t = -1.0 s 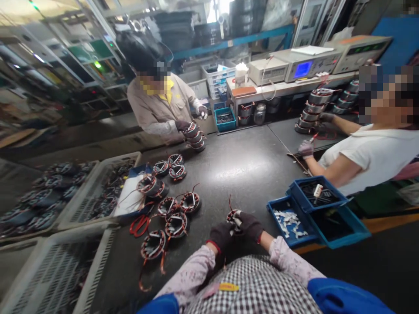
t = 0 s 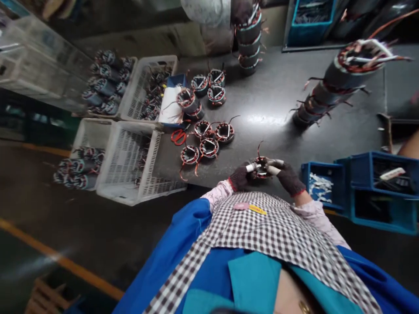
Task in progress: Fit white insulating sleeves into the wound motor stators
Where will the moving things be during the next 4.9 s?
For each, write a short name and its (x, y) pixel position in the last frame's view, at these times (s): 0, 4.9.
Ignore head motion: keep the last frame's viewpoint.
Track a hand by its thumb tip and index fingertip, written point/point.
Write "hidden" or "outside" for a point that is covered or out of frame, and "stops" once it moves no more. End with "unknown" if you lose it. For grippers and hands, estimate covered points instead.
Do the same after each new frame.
wound motor stator: (261, 168) (183, 157)
right hand: (264, 167)/(266, 166) (337, 201)/(329, 196)

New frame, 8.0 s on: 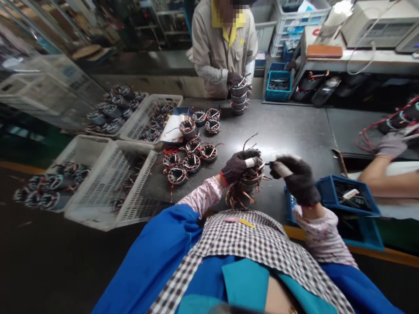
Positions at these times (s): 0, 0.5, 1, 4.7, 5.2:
bunch of black sleeves: (274, 168) (273, 184) hidden (263, 191) (259, 187)
left hand: (263, 160)/(261, 155) (264, 160)/(261, 151) (269, 166)/(268, 157) (244, 163)/(244, 155) (250, 162)/(247, 154)
right hand: (272, 163)/(273, 162) (271, 179)/(271, 179) unknown

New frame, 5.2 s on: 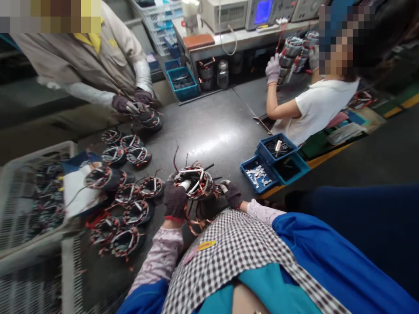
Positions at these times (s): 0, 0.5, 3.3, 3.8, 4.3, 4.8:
stack of wound motor stators: (204, 195) (206, 192) (204, 196) (207, 197) (209, 199) (212, 202)
wound motor stator: (194, 182) (195, 181) (197, 183) (197, 182) (206, 181) (205, 183)
bunch of black sleeves: (221, 187) (220, 185) (228, 191) hidden hidden hidden
right hand: (221, 185)/(221, 186) (220, 185)/(219, 185) (224, 186)/(227, 189) (220, 193)/(218, 193) (208, 179)/(210, 173) (199, 178)/(201, 174)

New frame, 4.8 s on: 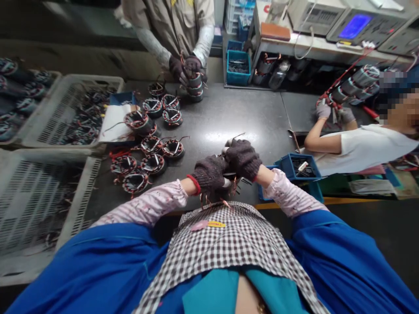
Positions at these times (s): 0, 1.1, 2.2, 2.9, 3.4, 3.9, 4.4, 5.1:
stack of wound motor stators: (226, 185) (226, 185) (226, 185) (226, 185) (226, 185) (226, 185) (226, 185) (226, 175)
wound motor stator: (227, 166) (228, 166) (227, 167) (229, 164) (237, 166) (233, 166) (225, 165) (176, 175)
left hand: (229, 182)/(227, 175) (212, 172)/(216, 166) unknown
right hand: (224, 159)/(226, 157) (228, 160)/(222, 157) (225, 162)/(222, 157) (226, 169)/(222, 164) (279, 170)/(279, 169) (275, 170)/(270, 176) (228, 149)/(223, 150) (233, 169)/(236, 162)

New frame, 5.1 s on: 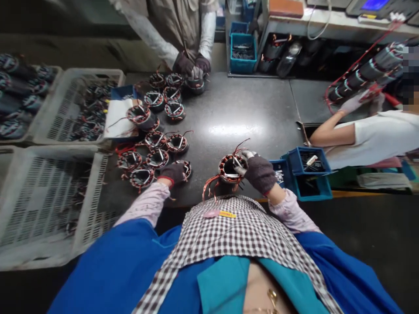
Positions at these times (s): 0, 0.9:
left hand: (186, 173)/(186, 167) (235, 176)/(234, 168)
right hand: (239, 166)/(241, 158) (231, 160)/(231, 157)

